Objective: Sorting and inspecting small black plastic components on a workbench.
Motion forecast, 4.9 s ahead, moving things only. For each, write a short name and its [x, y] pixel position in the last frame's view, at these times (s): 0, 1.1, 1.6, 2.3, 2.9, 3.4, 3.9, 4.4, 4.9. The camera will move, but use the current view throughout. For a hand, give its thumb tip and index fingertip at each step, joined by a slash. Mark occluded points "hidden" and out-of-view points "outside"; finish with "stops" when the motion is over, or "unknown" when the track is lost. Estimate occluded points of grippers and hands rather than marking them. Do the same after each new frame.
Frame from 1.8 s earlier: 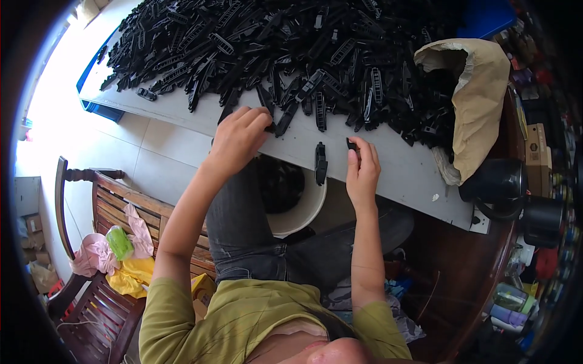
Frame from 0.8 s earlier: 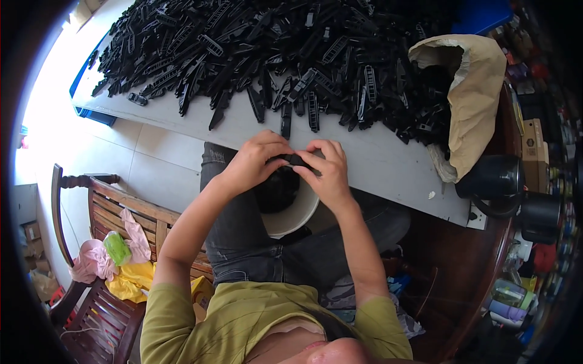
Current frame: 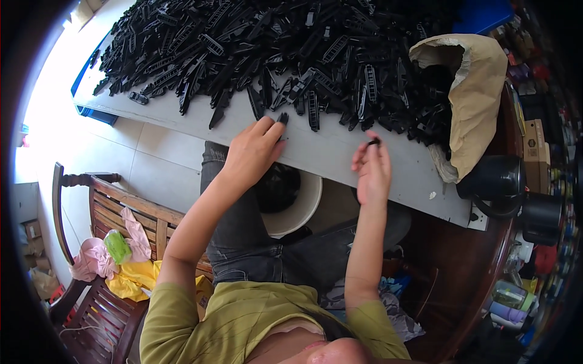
long black plastic clip: [281, 123] [302, 175] hidden hidden hidden hidden hidden hidden hidden
long black plastic clip: hidden [297, 103] [301, 102] [306, 156] [304, 162] [304, 170] hidden hidden hidden
small black plastic cap: hidden hidden [382, 142] [328, 156] [321, 166] [316, 174] hidden hidden hidden
long black plastic clip: hidden hidden hidden [398, 146] [398, 146] [398, 146] [378, 151] [333, 155] [323, 160]
small black plastic cap: hidden hidden hidden hidden hidden hidden hidden [372, 136] [384, 146]
left hand: [277, 144]/[280, 132] [291, 162]/[299, 151] [297, 117]/[301, 110] [304, 162]/[311, 149] [299, 167]/[305, 155] [294, 171]/[300, 159] [333, 176]/[348, 160] [316, 165]/[319, 157] [310, 159]/[325, 152]
right hand: [371, 145]/[367, 133] [337, 154]/[337, 143] [377, 141]/[386, 134] [331, 159]/[335, 148] [318, 174]/[326, 161] [344, 159]/[350, 147] [390, 143]/[393, 131] [372, 147]/[370, 133] [383, 148]/[389, 135]

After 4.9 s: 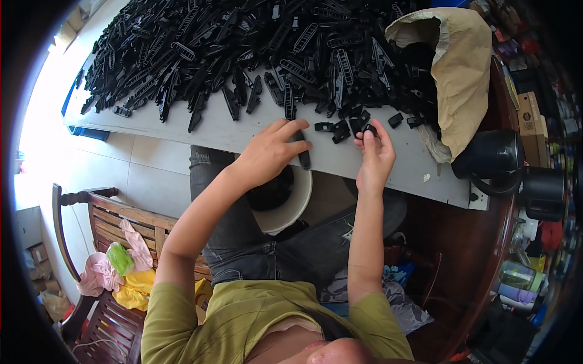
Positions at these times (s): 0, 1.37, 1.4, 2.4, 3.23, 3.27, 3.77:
long black plastic clip: [290, 102] [289, 118] [290, 120] [289, 176] hidden hidden hidden
small black plastic cap: [323, 126] [315, 144] [318, 148] [304, 184] hidden hidden hidden
long black plastic clip: hidden [261, 90] [261, 90] [261, 90] [296, 147] [297, 147] [291, 150]
small black plastic cap: hidden [338, 129] [338, 129] [338, 129] [337, 140] [323, 145] [309, 156]
left hand: [292, 152]/[306, 144] [286, 127]/[294, 116] [287, 130]/[294, 119] [272, 154]/[276, 145] [288, 150]/[295, 137] [290, 151]/[297, 139] [290, 158]/[298, 145]
right hand: [368, 133]/[372, 120] [314, 152]/[317, 140] [316, 154]/[319, 142] [294, 179]/[298, 161] [339, 148]/[345, 133] [324, 152]/[331, 135] [305, 164]/[309, 149]

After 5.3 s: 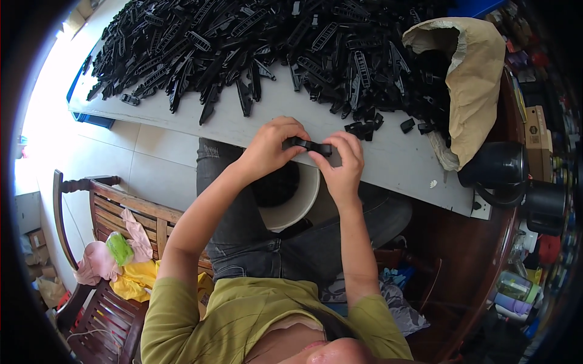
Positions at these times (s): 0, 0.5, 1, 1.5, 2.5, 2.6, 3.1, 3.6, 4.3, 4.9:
long black plastic clip: [244, 97] [244, 97] [244, 97] [249, 108] [302, 170] hidden hidden hidden hidden hidden
small black plastic cap: hidden [354, 131] [354, 131] [367, 128] hidden hidden hidden hidden hidden hidden
long black plastic clip: hidden hidden hidden [265, 85] [265, 85] [265, 85] [296, 119] [299, 138] [299, 145] [291, 165]
small black plastic cap: hidden hidden hidden hidden hidden [365, 131] [339, 137] [324, 146] [315, 151] [303, 173]
left hand: [300, 150]/[306, 138] [302, 155]/[309, 142] [267, 128]/[265, 114] [252, 115]/[244, 103] [284, 151]/[292, 140] [262, 115]/[272, 96] [295, 129]/[298, 106] [292, 143]/[297, 130] [294, 150]/[301, 138] [282, 162]/[288, 149]
right hand: [316, 149]/[329, 139] [325, 165]/[333, 154] [346, 132]/[357, 121] [366, 133]/[372, 122] [347, 139]/[353, 132] [360, 135]/[365, 129] [333, 145]/[342, 129] [324, 155]/[330, 143] [315, 161]/[322, 150] [353, 136]/[360, 127]

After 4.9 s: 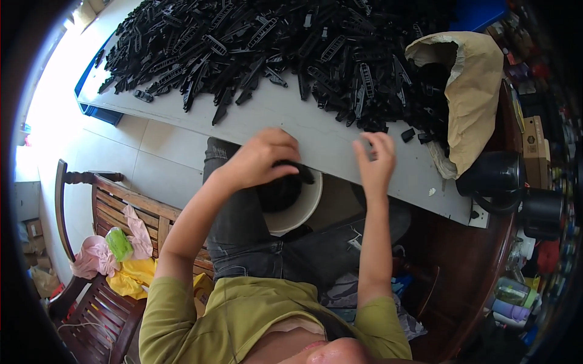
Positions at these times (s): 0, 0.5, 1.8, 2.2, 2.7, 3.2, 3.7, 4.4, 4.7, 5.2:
long black plastic clip: [221, 107] [243, 119] [297, 164] hidden hidden hidden hidden hidden hidden hidden
long black plastic clip: hidden [263, 93] [263, 93] [289, 127] [292, 148] [294, 150] hidden hidden hidden hidden
small black plastic cap: hidden hidden [349, 140] [346, 144] [311, 153] [311, 156] hidden hidden hidden hidden
long black plastic clip: [275, 77] [275, 77] [275, 77] [275, 77] [275, 77] [275, 77] [273, 71] [300, 143] [303, 147] [304, 145]
small black plastic cap: hidden hidden hidden hidden [376, 139] [376, 139] [373, 140] [328, 148] [326, 154] [322, 150]
left hand: [288, 166]/[294, 153] [241, 126]/[237, 110] [275, 130]/[279, 113] [283, 140]/[286, 130] [293, 156]/[296, 145] [290, 157]/[293, 145] [270, 85]/[279, 76] [299, 149]/[303, 136] [297, 150]/[302, 138] [300, 153]/[305, 141]
right hand: [356, 144]/[364, 135] [365, 143]/[370, 133] [343, 149]/[354, 133] [344, 148]/[353, 139] [309, 162]/[315, 148] [311, 164]/[316, 150] [353, 144]/[362, 134] [331, 148]/[330, 137] [325, 160]/[330, 147] [318, 161]/[323, 146]

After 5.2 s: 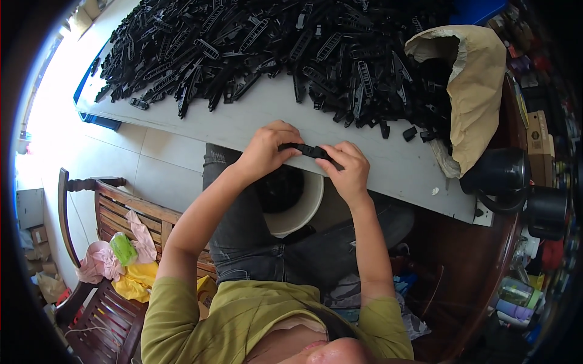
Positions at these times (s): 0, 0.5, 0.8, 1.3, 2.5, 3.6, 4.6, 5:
long black plastic clip: [299, 87] [299, 91] [284, 110] [307, 148] hidden hidden hidden hidden
small black plastic cap: [384, 130] [383, 130] [390, 141] [333, 142] hidden hidden hidden hidden
long black plastic clip: hidden hidden hidden [293, 82] [288, 83] [292, 148] hidden hidden
small black plastic cap: hidden hidden hidden hidden [367, 129] [309, 151] hidden hidden
long black plastic clip: hidden hidden hidden hidden hidden [296, 86] [313, 155] [311, 154]
left hand: [297, 156]/[302, 143] [299, 107]/[304, 90] [277, 119]/[280, 106] [296, 152]/[309, 138] [288, 92]/[290, 79] [289, 154]/[296, 142] [304, 158]/[309, 147] [304, 159]/[308, 148]
right hand: [316, 163]/[321, 148] [376, 131]/[384, 121] [388, 142]/[389, 133] [336, 145]/[336, 135] [366, 137]/[371, 125] [304, 158]/[306, 142] [359, 132]/[364, 125] [375, 141]/[382, 128]

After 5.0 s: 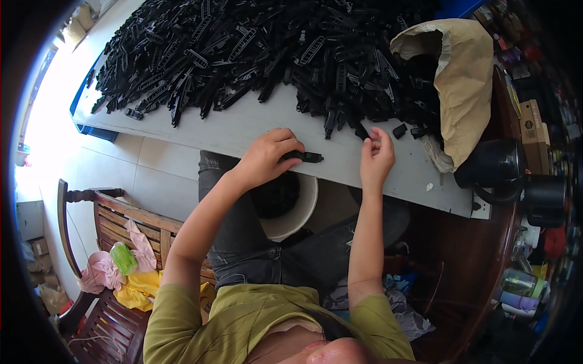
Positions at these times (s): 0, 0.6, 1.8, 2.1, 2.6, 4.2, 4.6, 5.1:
long black plastic clip: [359, 129] [355, 140] stops
small black plastic cap: [399, 131] [388, 145] [388, 144] [384, 146] [384, 148] [386, 144] stops
left hand: [297, 162]/[300, 151] [297, 160]/[300, 149] [244, 179]/[230, 156] [240, 151]/[231, 142] stops
right hand: [367, 141]/[374, 127] [382, 147]/[387, 135] [384, 141]/[391, 137] [380, 142]/[385, 138] [379, 143]/[383, 140] [382, 141]/[390, 135] [381, 141]/[391, 139] [384, 138]/[392, 142]

